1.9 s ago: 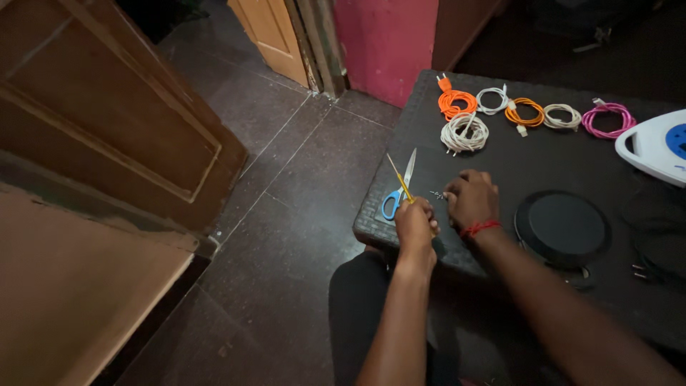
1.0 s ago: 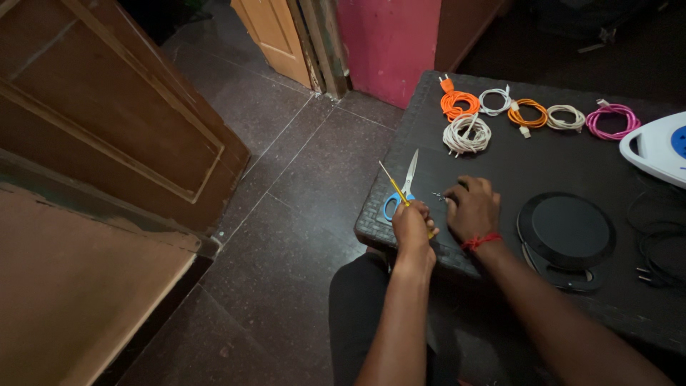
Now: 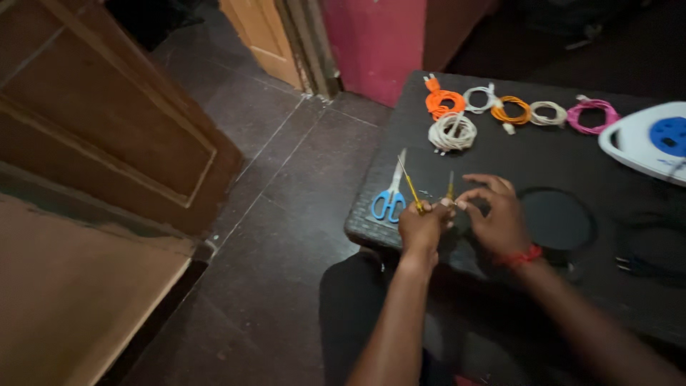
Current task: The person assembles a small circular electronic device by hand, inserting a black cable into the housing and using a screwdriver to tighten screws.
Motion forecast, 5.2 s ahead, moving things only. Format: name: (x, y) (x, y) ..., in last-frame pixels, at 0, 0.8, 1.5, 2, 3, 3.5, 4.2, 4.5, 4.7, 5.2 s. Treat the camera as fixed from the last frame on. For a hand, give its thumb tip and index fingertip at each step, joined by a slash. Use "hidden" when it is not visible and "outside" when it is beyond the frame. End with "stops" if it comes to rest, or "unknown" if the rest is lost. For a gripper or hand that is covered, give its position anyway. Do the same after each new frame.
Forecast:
long yellow tester screwdriver: (416, 199) (534, 237) (519, 197) (559, 205) (583, 220) (601, 228) (680, 212) (666, 208) (664, 215) (629, 226)
round black cable reel housing: (553, 225) (553, 225) (567, 245) (605, 264) (616, 287) (598, 303) (597, 292) (595, 293) (592, 296) (589, 298)
small metal screw: (456, 204) (610, 258) (614, 230) (646, 231) (618, 242) hidden hidden hidden hidden hidden
left hand: (447, 203)/(435, 207) (572, 251)/(565, 253) (562, 223)/(534, 212) (600, 249)/(586, 221) (620, 265)/(598, 247) (614, 271)/(603, 254) (596, 262)/(581, 242) (597, 262)/(582, 242) (592, 266)/(576, 246) (592, 268)/(577, 245)
right hand: (465, 205)/(463, 201) (617, 264)/(624, 255) (625, 235)/(617, 232) (655, 240)/(659, 228) (626, 249)/(626, 237) (618, 264)/(594, 230) (659, 222)/outside (643, 228)/outside (641, 223)/outside (615, 243)/(643, 211)

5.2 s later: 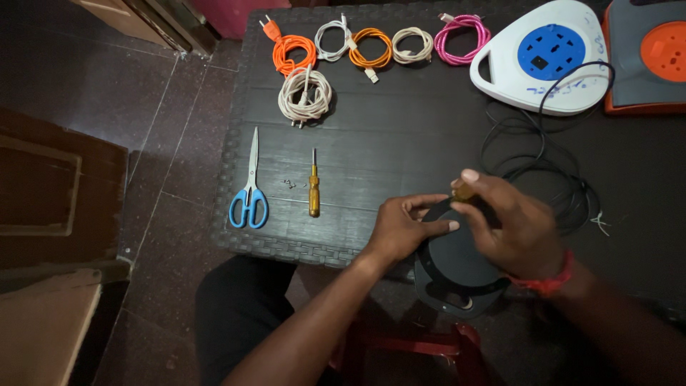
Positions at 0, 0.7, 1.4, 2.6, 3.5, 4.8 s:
long yellow tester screwdriver: (463, 193) (466, 190) hidden (449, 217) (458, 193) (472, 177)
left hand: (455, 228)/(445, 198) (451, 227)/(446, 200) (451, 226)/(450, 203) (442, 220)/(443, 197) (450, 222)/(446, 199) (451, 222)/(450, 199)
right hand: (457, 211)/(470, 175) (451, 204)/(455, 167) (448, 204)/(438, 168) (450, 229)/(434, 202) (462, 199)/(440, 167) (447, 193)/(472, 162)

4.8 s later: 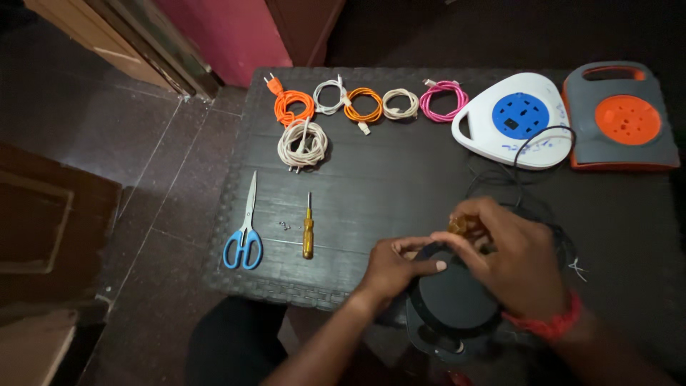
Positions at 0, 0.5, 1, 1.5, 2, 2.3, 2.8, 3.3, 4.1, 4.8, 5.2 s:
long yellow tester screwdriver: (459, 226) (461, 221) (462, 216) (430, 209) (437, 193) (434, 205) (434, 204) (441, 193) (462, 202) (460, 197) (452, 202)
round black cable reel housing: (453, 294) (453, 293) (455, 285) (446, 269) (441, 268) (446, 266) (446, 264) (444, 259) (452, 245) (456, 253) (453, 255)
left hand: (441, 266)/(439, 244) (442, 259)/(440, 243) (442, 255)/(435, 233) (428, 226)/(413, 192) (441, 234)/(429, 206) (437, 229)/(437, 216) (438, 233)/(438, 211) (437, 233)/(437, 214) (443, 231)/(440, 203) (447, 232)/(443, 211) (447, 234)/(440, 211)
right hand: (437, 240)/(458, 213) (455, 253)/(419, 229) (443, 224)/(456, 207) (409, 216)/(426, 196) (429, 199)/(430, 168) (441, 203)/(422, 177) (433, 206)/(422, 187) (431, 207)/(435, 188) (490, 210)/(478, 164) (465, 189)/(464, 167) (466, 200)/(455, 180)

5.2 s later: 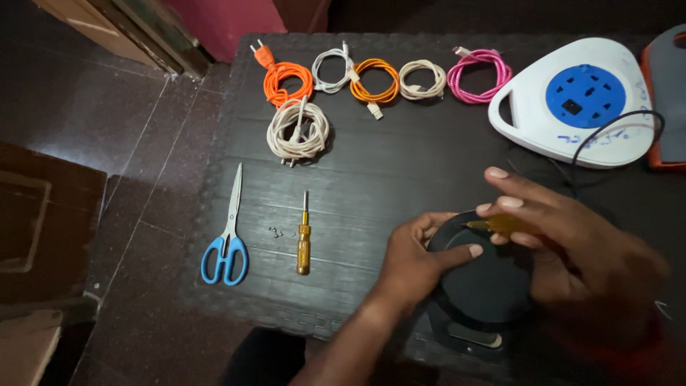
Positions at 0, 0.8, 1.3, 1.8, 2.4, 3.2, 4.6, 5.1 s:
long yellow tester screwdriver: (497, 224) (466, 255) (470, 226) (497, 198) (483, 194) (479, 225) (453, 203) (453, 203)
round black cable reel housing: (482, 277) (478, 280) (477, 278) (482, 276) (448, 283) (378, 292) stops
small metal screw: hidden hidden hidden hidden hidden hidden (280, 238) (318, 221)
left hand: (477, 252)/(468, 220) (464, 254)/(458, 224) (469, 251)/(460, 222) (472, 251)/(459, 224) (430, 252)/(417, 211) (312, 220)/(297, 193) (261, 247)/(253, 229) (281, 224)/(272, 203)
right hand: (518, 220)/(505, 193) (470, 249)/(455, 233) (448, 238)/(474, 220) (478, 194)/(511, 192) (510, 202)/(512, 188) (396, 226)/(394, 222) (288, 248)/(284, 236) (331, 222)/(329, 221)

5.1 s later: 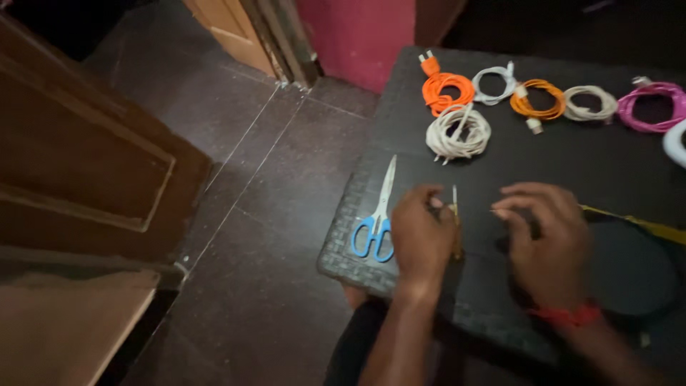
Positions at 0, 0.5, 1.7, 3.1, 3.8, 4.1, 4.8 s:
long yellow tester screwdriver: (639, 223) (639, 223) (639, 223) outside outside outside outside
round black cable reel housing: (620, 271) (657, 270) outside (656, 299) (653, 311) (652, 313) (654, 324)
small metal screw: (493, 209) (679, 248) (651, 244) hidden hidden hidden hidden
left hand: (446, 208)/(440, 187) (621, 256)/(586, 211) (642, 285)/(621, 241) (621, 280)/(599, 256) (635, 303)/(621, 272) (632, 305)/(619, 275) (628, 300)/(605, 273)
right hand: (508, 212)/(507, 210) outside/(674, 244) (665, 246)/(662, 239) outside outside outside outside

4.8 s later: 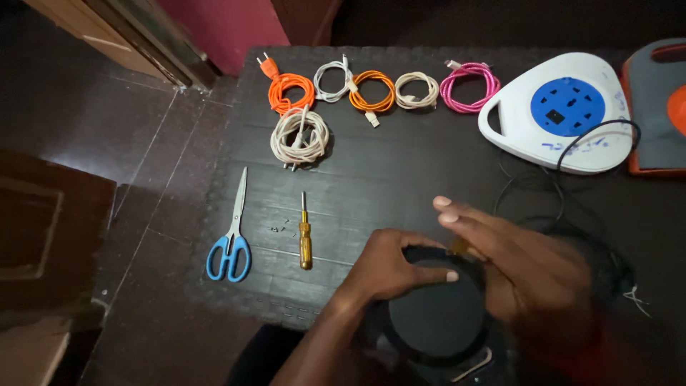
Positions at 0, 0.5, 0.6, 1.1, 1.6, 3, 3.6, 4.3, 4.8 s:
long yellow tester screwdriver: (461, 248) (476, 235) (465, 239) (465, 234) (454, 239) hidden (458, 234) (474, 235) (464, 231)
left hand: (449, 280)/(440, 253) (450, 270)/(440, 247) (451, 271)/(440, 246) (453, 271)/(444, 246) (453, 271)/(448, 244) (446, 264)/(445, 242) (448, 267)/(444, 246) (450, 266)/(446, 245) (449, 262)/(445, 240)
right hand: (474, 237)/(459, 212) (443, 240)/(473, 206) (445, 242)/(452, 214) (445, 245)/(477, 226) (461, 236)/(440, 212) (437, 256)/(429, 218) (441, 247)/(455, 218) (469, 243)/(466, 196) (477, 237)/(463, 213)

